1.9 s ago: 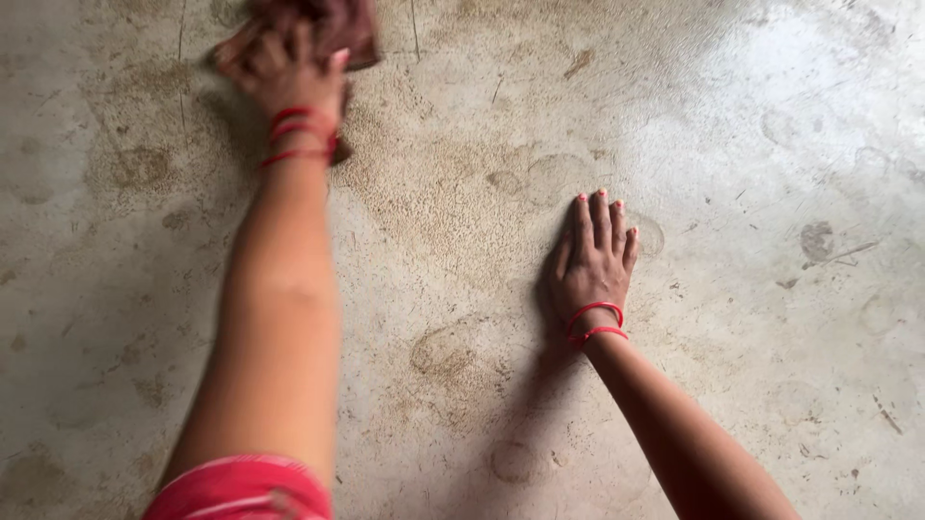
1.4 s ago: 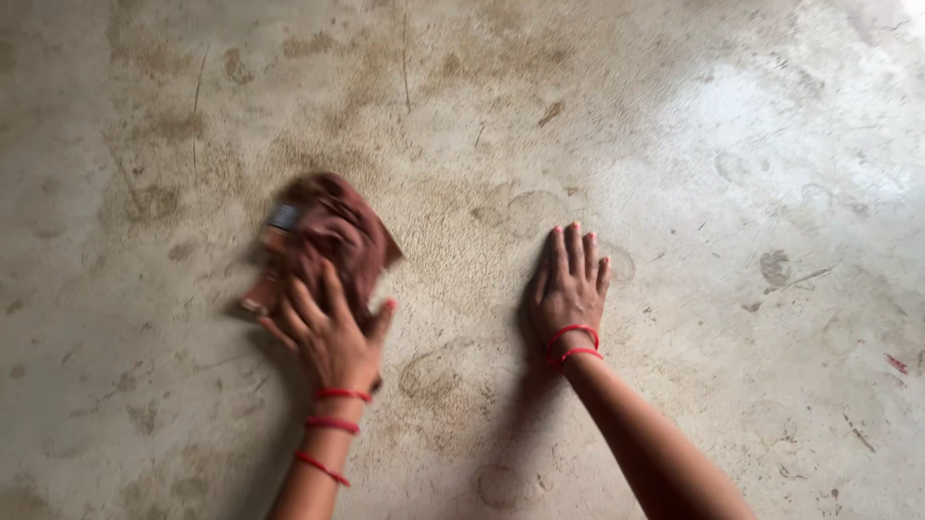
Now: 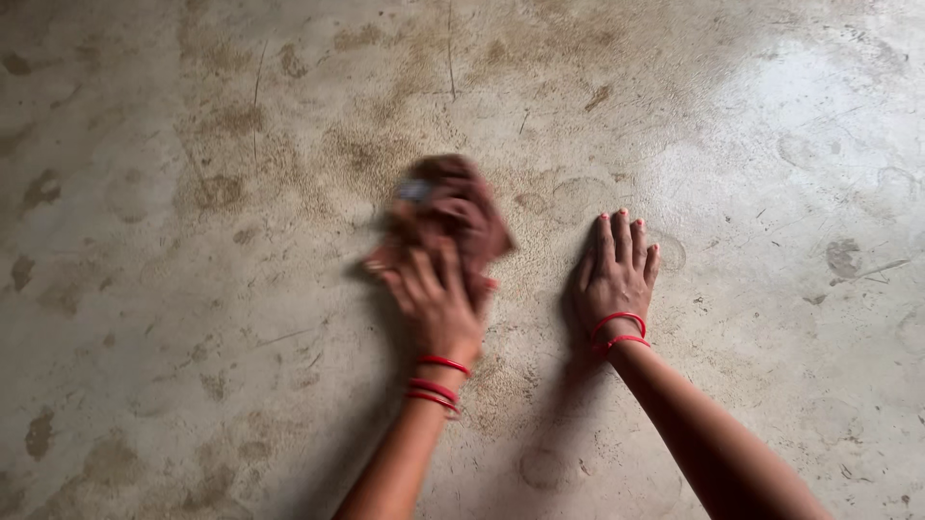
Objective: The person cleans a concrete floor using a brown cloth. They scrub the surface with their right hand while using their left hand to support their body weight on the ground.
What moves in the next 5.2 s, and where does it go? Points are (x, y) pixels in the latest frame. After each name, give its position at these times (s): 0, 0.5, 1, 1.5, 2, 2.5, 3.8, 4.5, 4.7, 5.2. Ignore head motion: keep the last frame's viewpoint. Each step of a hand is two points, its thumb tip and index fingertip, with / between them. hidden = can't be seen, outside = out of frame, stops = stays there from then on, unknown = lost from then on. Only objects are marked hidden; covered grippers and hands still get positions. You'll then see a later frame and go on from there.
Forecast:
brown cloth: (448, 224) (547, 89) (372, 159) (517, 193) (463, 66) (467, 168) (641, 73) outside (763, 99) (536, 209)
left hand: (492, 282)/(441, 241) (561, 113)/(535, 77) (395, 192)/(357, 170) (538, 237)/(507, 202) (485, 88)/(454, 58) (504, 219)/(460, 183) (444, 227)/(412, 201) (464, 219)/(421, 191) (467, 226)/(425, 197) (459, 235)/(434, 205)
right hand: (593, 253)/(607, 214) (598, 264)/(612, 224) (599, 259)/(613, 219) (595, 254)/(609, 215) (603, 254)/(618, 211) (611, 235)/(629, 198) (636, 42)/(662, 26) (898, 165)/outside (724, 91)/(779, 59) (525, 251)/(508, 201)

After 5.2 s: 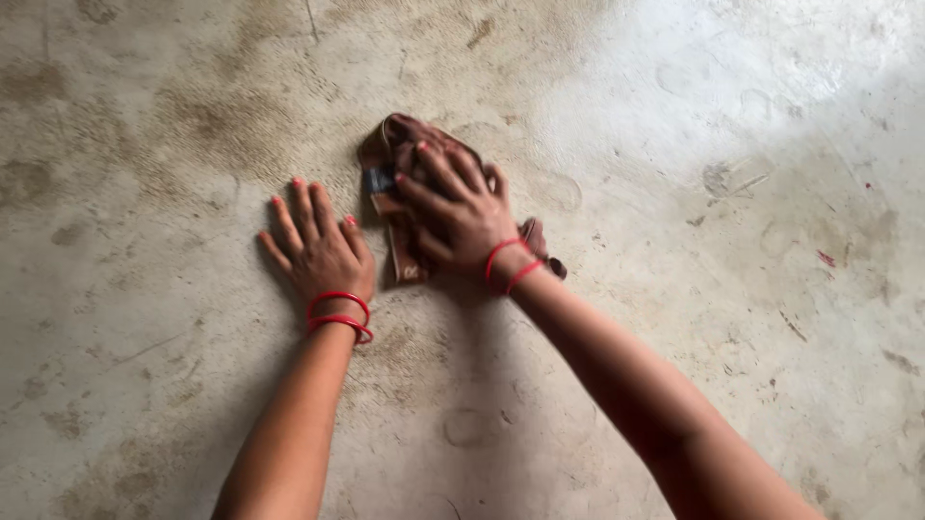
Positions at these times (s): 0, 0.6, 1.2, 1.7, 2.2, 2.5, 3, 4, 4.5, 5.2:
brown cloth: (434, 188) (877, 319) (605, 180) (543, 285) (918, 500) (801, 482) (540, 267) (706, 269) (666, 292) (860, 342)
left hand: (346, 219)/(310, 182) (356, 224)/(318, 183) (341, 231)/(299, 191) (349, 251)/(311, 213) (351, 249)/(311, 211) (355, 249)/(315, 208) (332, 239)/(291, 208) (559, 237)/(556, 189) (600, 243)/(567, 203) (630, 330)/(603, 270)
right hand: (424, 235)/(402, 180) (869, 307)/(916, 296) (577, 174)/(616, 138) (533, 328)/(524, 272) (905, 485)/outside (779, 453)/(845, 478) (512, 308)/(532, 256) (666, 293)/(699, 249) (625, 324)/(658, 273) (834, 354)/(870, 320)

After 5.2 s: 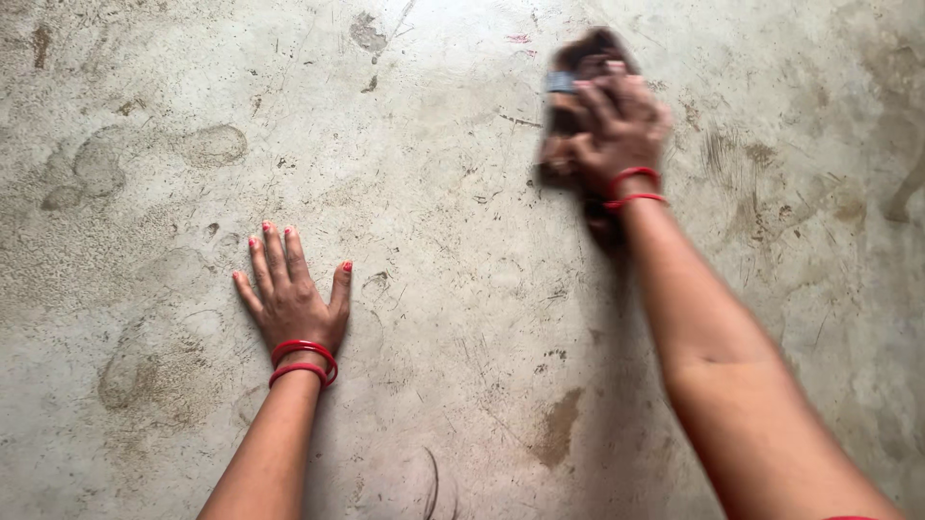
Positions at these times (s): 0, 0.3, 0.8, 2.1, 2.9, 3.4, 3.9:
brown cloth: (593, 113) (739, 182) (531, 250) (730, 246) (523, 168) (840, 225) (915, 380)
left hand: (347, 263)/(286, 228) (353, 265)/(287, 229) (303, 261)/(252, 235) (299, 262)/(251, 234) (300, 235)/(270, 212) unknown
right hand: (583, 138)/(586, 87) (714, 197)/(747, 159) (515, 268)/(525, 216) (709, 241)/(758, 225) (530, 196)/(511, 147) (841, 231)/(861, 191) (905, 363)/outside

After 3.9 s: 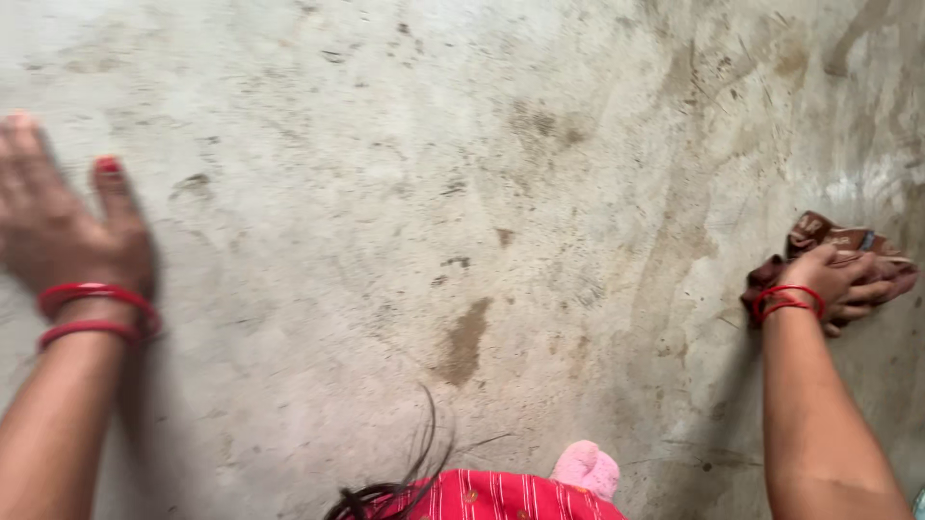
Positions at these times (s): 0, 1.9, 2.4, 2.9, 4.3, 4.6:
brown cloth: (835, 263) outside outside outside hidden outside
left hand: (107, 153)/(20, 119) outside unknown
right hand: (830, 247)/(871, 256) outside outside outside unknown

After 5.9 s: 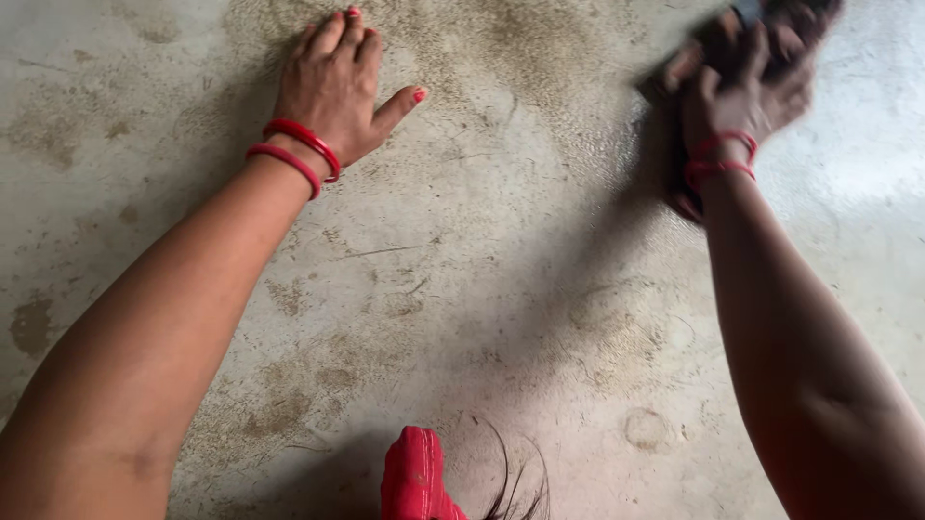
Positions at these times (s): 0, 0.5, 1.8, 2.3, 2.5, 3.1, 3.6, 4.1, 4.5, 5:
brown cloth: (740, 61) (467, 105) (507, 64) (494, 178) (495, 219) (490, 214) (466, 207) (470, 202) (478, 215) (451, 137)
left hand: (417, 89)/(366, 29) (401, 57)/(369, 23) (429, 106)/(380, 45) (440, 205)/(397, 128) (439, 226)/(402, 150) (305, 220)/(290, 139) (292, 186)/(276, 112) (256, 221)/(245, 149) (227, 237)/(215, 149) (297, 121)/(246, 59)
right hand: (710, 72)/(765, 22) (456, 155)/(435, 79) (488, 123)/(517, 15) (473, 238)/(488, 144) (480, 261)/(485, 180) (464, 265)/(483, 181) (439, 256)/(467, 166) (440, 256)/(470, 163) (426, 246)/(470, 175) (417, 180)/(436, 90)

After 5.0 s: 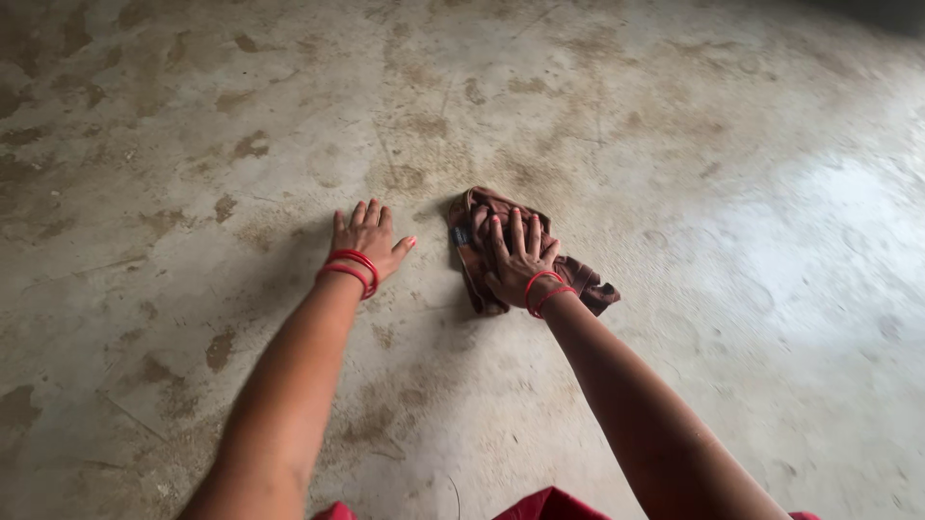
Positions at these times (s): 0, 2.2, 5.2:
brown cloth: (506, 246) (400, 114) (237, 203)
left hand: (410, 236)/(382, 202) (425, 194)/(382, 169) (257, 200)/(188, 186)
right hand: (483, 273)/(496, 217) (387, 101)/(409, 91) (237, 222)/(216, 195)

